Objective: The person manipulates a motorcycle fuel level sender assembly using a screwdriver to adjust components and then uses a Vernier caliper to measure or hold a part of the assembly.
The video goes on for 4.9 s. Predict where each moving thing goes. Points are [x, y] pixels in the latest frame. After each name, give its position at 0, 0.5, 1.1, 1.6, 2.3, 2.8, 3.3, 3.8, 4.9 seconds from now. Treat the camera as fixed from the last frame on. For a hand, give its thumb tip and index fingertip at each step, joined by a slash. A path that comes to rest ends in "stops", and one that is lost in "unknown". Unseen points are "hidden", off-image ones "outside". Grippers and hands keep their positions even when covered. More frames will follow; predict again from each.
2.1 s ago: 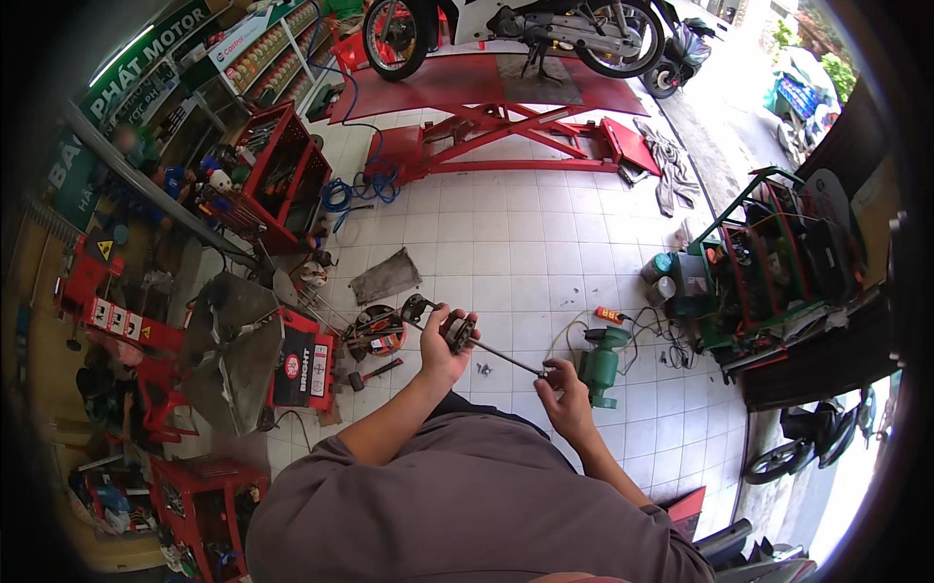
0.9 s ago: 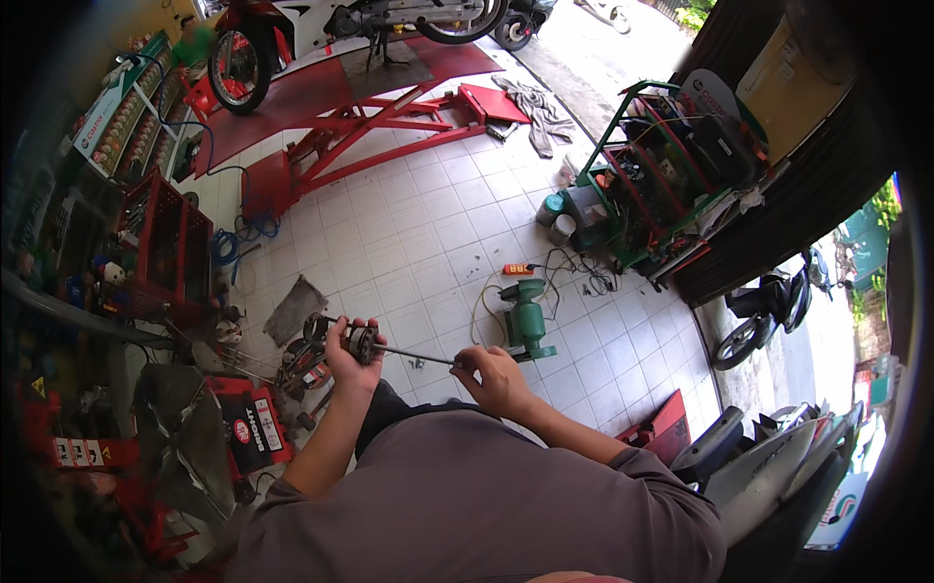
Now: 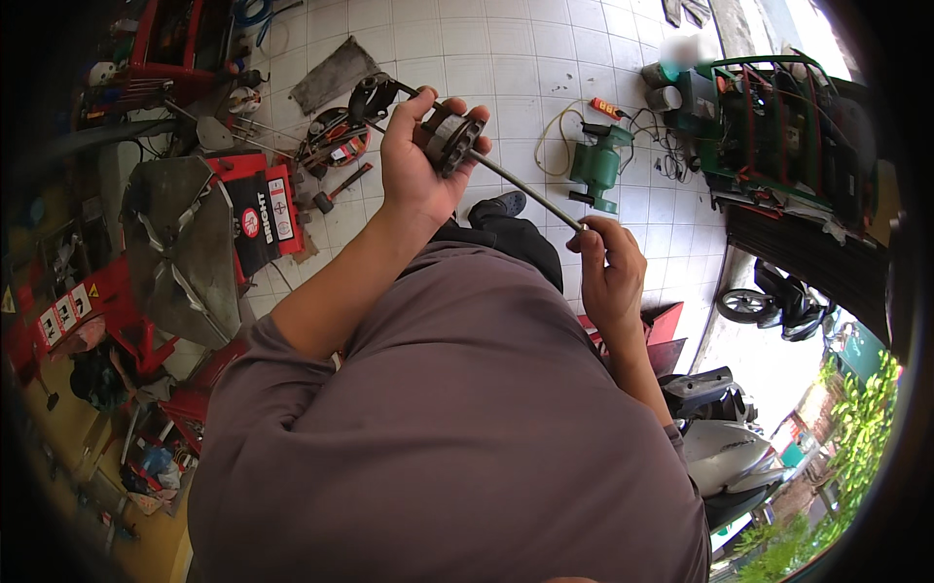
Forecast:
metal cage assembly with long threaded rod: [448, 140] [427, 129] [421, 131] [397, 131] [385, 131] [396, 135] [393, 136] [392, 141] [395, 144]
left hand: [423, 94]/[435, 98] [396, 82]/[408, 81] [382, 85]/[398, 81] [355, 86]/[370, 81] [343, 87]/[358, 81] unknown
right hand: [573, 235]/[583, 227] [556, 228]/[573, 208] [558, 233]/[577, 208] [539, 224]/[559, 204] [528, 228]/[549, 205] [528, 231]/[548, 206] [530, 233]/[547, 211] [532, 232]/[544, 217] [528, 239]/[548, 214]

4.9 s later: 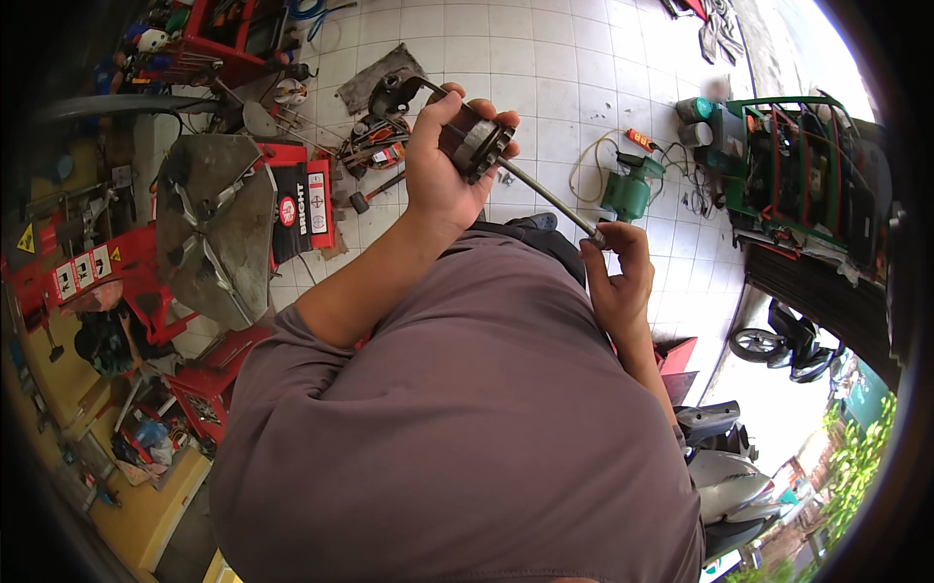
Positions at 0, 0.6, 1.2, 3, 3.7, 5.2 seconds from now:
metal cage assembly with long threaded rod: [476, 144] [479, 151] [477, 149] [490, 142] [436, 156] [570, 181]
left hand: [448, 95]/[460, 93] [454, 102]/[467, 100] [449, 101]/[462, 99] [466, 116]/[470, 96] [393, 146]/[392, 128] [547, 167]/[541, 156]
right hand: [579, 248]/[599, 227] [580, 251]/[597, 239] [574, 248]/[591, 234] [582, 230]/[589, 221] [559, 205]/[561, 189] [668, 212]/[672, 198]

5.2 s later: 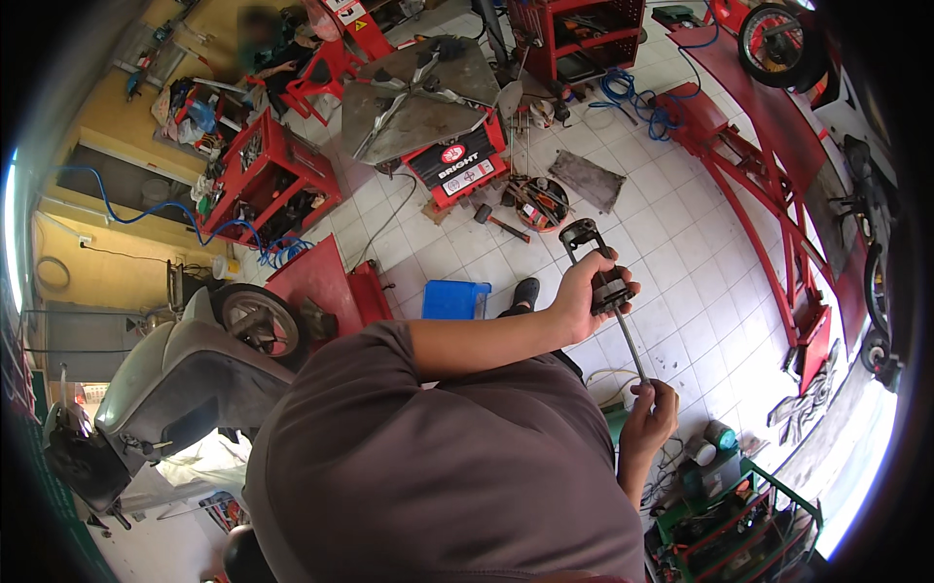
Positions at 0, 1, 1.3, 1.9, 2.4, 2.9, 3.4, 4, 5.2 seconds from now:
metal cage assembly with long threaded rod: [609, 290] [611, 308] [604, 306] [614, 313] [616, 309] [621, 319] [622, 325] [630, 337] [630, 345]
left hand: [608, 260]/[612, 256] [614, 277]/[616, 273] [606, 272]/[610, 267] [614, 272]/[623, 273] [621, 274]/[627, 272] [625, 276]/[638, 284] [627, 282]/[636, 289] [638, 293]/[645, 299] [635, 295]/[649, 312]
right hand: [638, 389]/[650, 383] [634, 401]/[642, 397] [630, 394]/[636, 393] [640, 398]/[642, 399] [625, 406]/[641, 402] [626, 410]/[640, 407] [625, 413]/[642, 410] [627, 423]/[638, 424] [621, 426]/[631, 427]

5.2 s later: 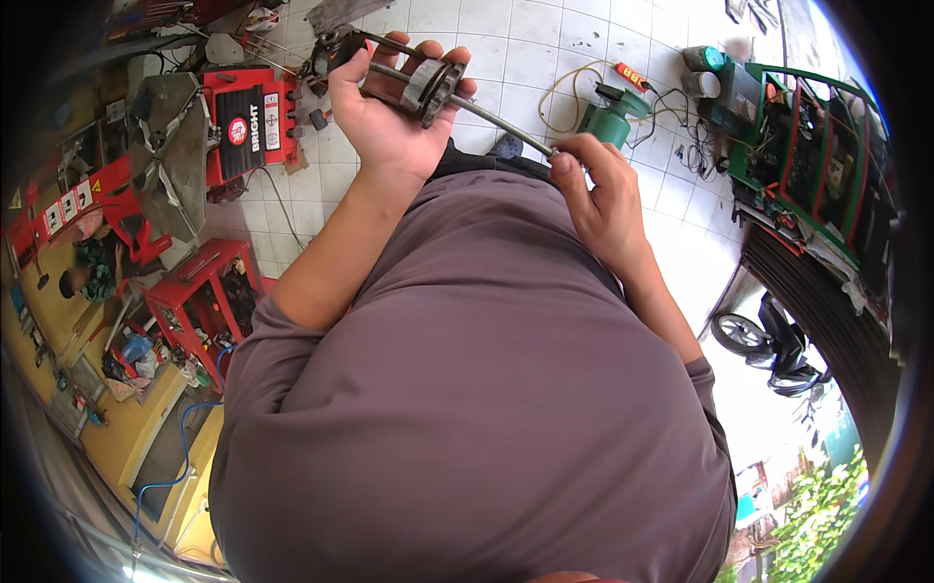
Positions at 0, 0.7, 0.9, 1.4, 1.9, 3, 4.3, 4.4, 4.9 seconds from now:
metal cage assembly with long threaded rod: [425, 87] [409, 88] [409, 93] [408, 93] [410, 88] [356, 117] [272, 100] [274, 99] [265, 89]
left hand: [355, 51]/[400, 37] [334, 57]/[376, 40] [332, 64]/[379, 45] [323, 65]/[375, 49] [314, 64]/[382, 43] [265, 109]/[327, 75] [212, 93]/[255, 71] [214, 91]/[257, 70] [215, 85]/[256, 61]
right hand: [542, 164]/[558, 151] [532, 158]/[547, 140] [533, 159]/[548, 139] [526, 151]/[542, 143] [528, 156]/[543, 135] [477, 156]/[490, 138] [357, 143]/[374, 112] [365, 145]/[379, 113] [345, 120]/[358, 92]

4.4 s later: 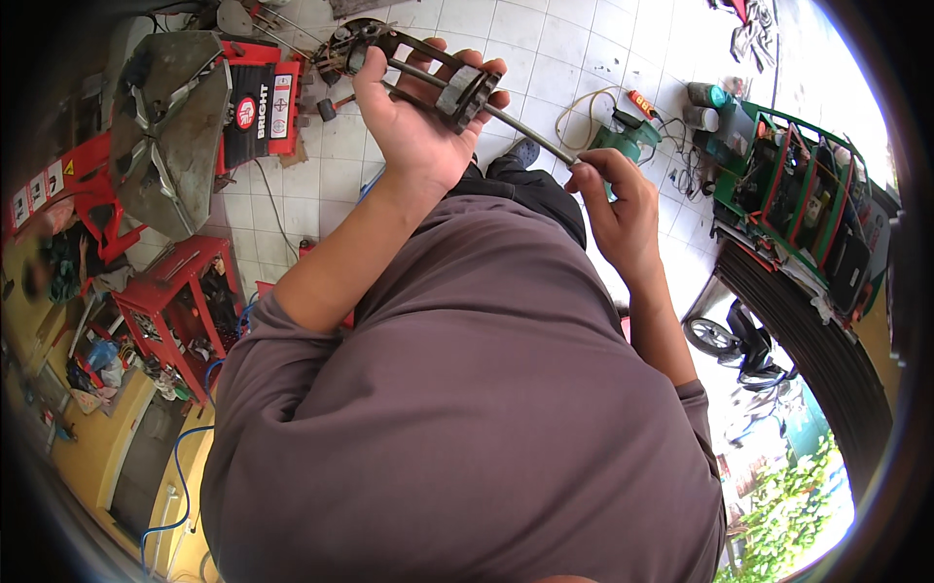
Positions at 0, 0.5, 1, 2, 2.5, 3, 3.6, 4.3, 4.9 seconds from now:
metal cage assembly with long threaded rod: [461, 93] [462, 78] [463, 75] [470, 78] [467, 84] stops
left hand: [365, 48]/[441, 45] [363, 40]/[445, 33] [370, 33]/[454, 27] [343, 39]/[454, 26] [341, 44]/[449, 37] stops
right hand: [561, 184]/[580, 156] [568, 159]/[584, 134] [576, 155]/[587, 139] [566, 168]/[584, 153] [564, 168]/[582, 151] [563, 171]/[583, 152] [564, 169]/[583, 152] [555, 170]/[575, 152] [555, 171]/[574, 152]

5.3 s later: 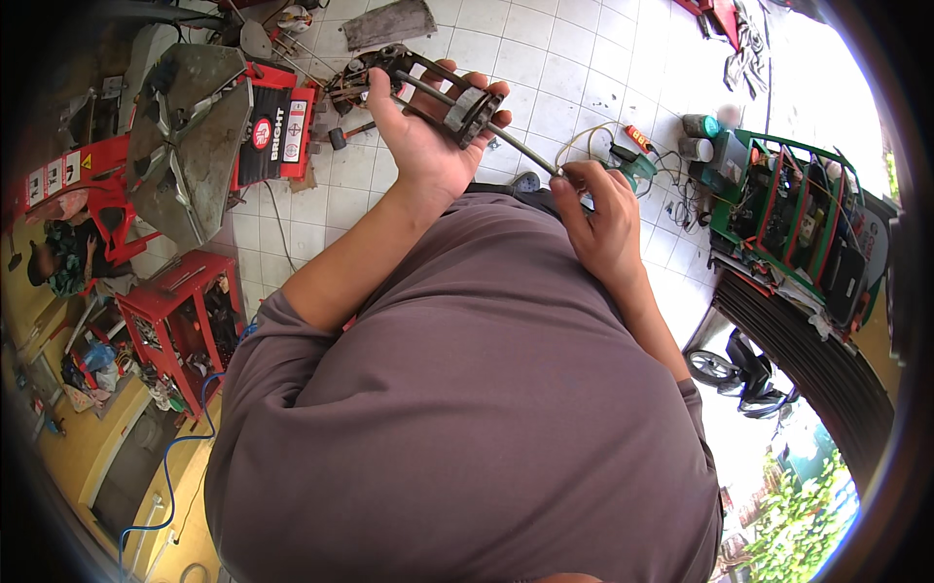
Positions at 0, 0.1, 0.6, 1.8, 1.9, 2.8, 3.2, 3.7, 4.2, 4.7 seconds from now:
metal cage assembly with long threaded rod: [467, 112] [467, 114] [471, 117] [455, 116] [455, 116] [414, 131] [422, 125] [432, 116] [420, 115] [416, 120]
right hand: [551, 188]/[565, 172] [552, 186]/[566, 172] [539, 185]/[559, 168] [532, 186]/[553, 171] [533, 186]/[554, 171] [498, 186]/[516, 168] [509, 183]/[527, 165] [514, 176]/[534, 161] [512, 175]/[527, 157] [507, 173]/[522, 156]

